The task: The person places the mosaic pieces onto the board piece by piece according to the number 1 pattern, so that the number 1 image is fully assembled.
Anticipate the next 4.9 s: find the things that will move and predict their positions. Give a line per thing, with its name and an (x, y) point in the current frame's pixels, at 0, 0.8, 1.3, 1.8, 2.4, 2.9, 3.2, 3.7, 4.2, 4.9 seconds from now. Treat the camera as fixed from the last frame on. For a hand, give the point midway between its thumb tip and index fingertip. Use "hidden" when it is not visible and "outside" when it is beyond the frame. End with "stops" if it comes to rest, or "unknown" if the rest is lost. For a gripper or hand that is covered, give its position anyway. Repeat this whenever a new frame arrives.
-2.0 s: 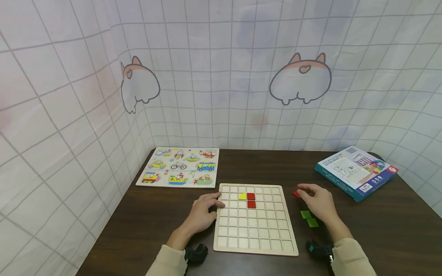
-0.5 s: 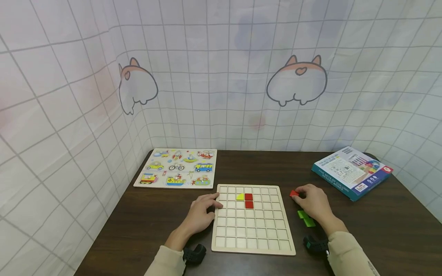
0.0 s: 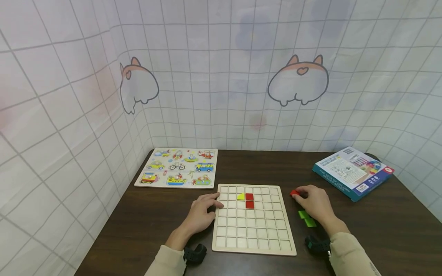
red square tile: (294, 192) (286, 196) (284, 197) (271, 203) (259, 211) (251, 213) stops
right hand: (291, 191) (282, 194) (281, 196) (268, 203) (255, 209) (249, 211) stops

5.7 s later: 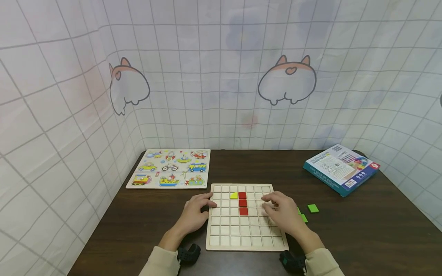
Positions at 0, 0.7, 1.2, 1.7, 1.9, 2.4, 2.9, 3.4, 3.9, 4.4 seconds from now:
right hand: (260, 200) (290, 194) (310, 195) (318, 200) (316, 204) (310, 205) (305, 205) (305, 205) (303, 204) (301, 204)

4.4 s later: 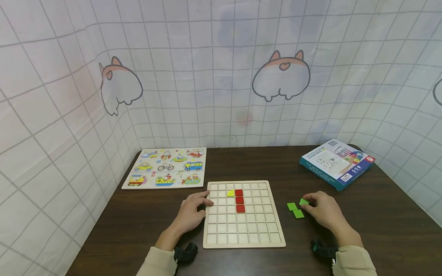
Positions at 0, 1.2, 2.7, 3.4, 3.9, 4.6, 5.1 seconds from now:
green square tile: (304, 202) (303, 201) (271, 206) (256, 212) (248, 214) (236, 216) (233, 217)
right hand: (298, 200) (301, 200) (269, 205) (256, 210) (247, 212) (236, 214) (233, 215)

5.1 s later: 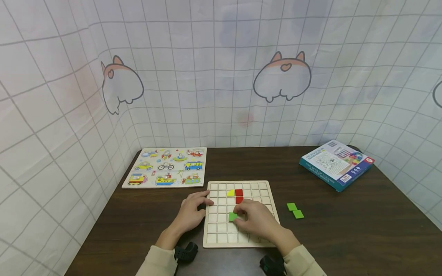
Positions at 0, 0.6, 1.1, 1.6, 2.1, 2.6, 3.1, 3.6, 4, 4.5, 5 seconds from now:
right hand: (233, 215) (232, 215) (232, 214) (233, 214) (260, 197) (287, 195) (290, 200) (287, 203) stops

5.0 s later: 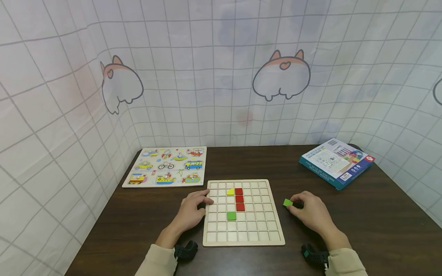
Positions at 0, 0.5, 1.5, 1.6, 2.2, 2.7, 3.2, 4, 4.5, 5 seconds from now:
green square tile: (288, 203) (285, 202) (257, 213) (254, 213) (244, 216) stops
right hand: (286, 202) (282, 201) (256, 211) (253, 212) (243, 213) (242, 214) (241, 213) (241, 213) (251, 204) (270, 199)

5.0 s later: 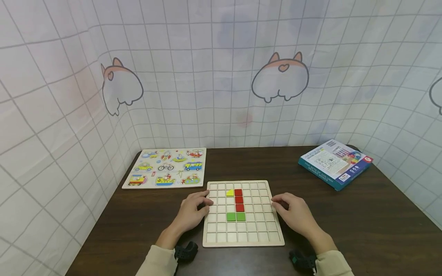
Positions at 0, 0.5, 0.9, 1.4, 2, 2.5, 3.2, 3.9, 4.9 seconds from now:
green square tile: (301, 213) (301, 213) (301, 213) (300, 213) (298, 209) (296, 205) (292, 200) (292, 196) (285, 195)
right hand: (270, 200) (292, 194) (304, 201) (303, 210) (295, 206) (293, 202) (289, 198) (288, 196) (284, 195)

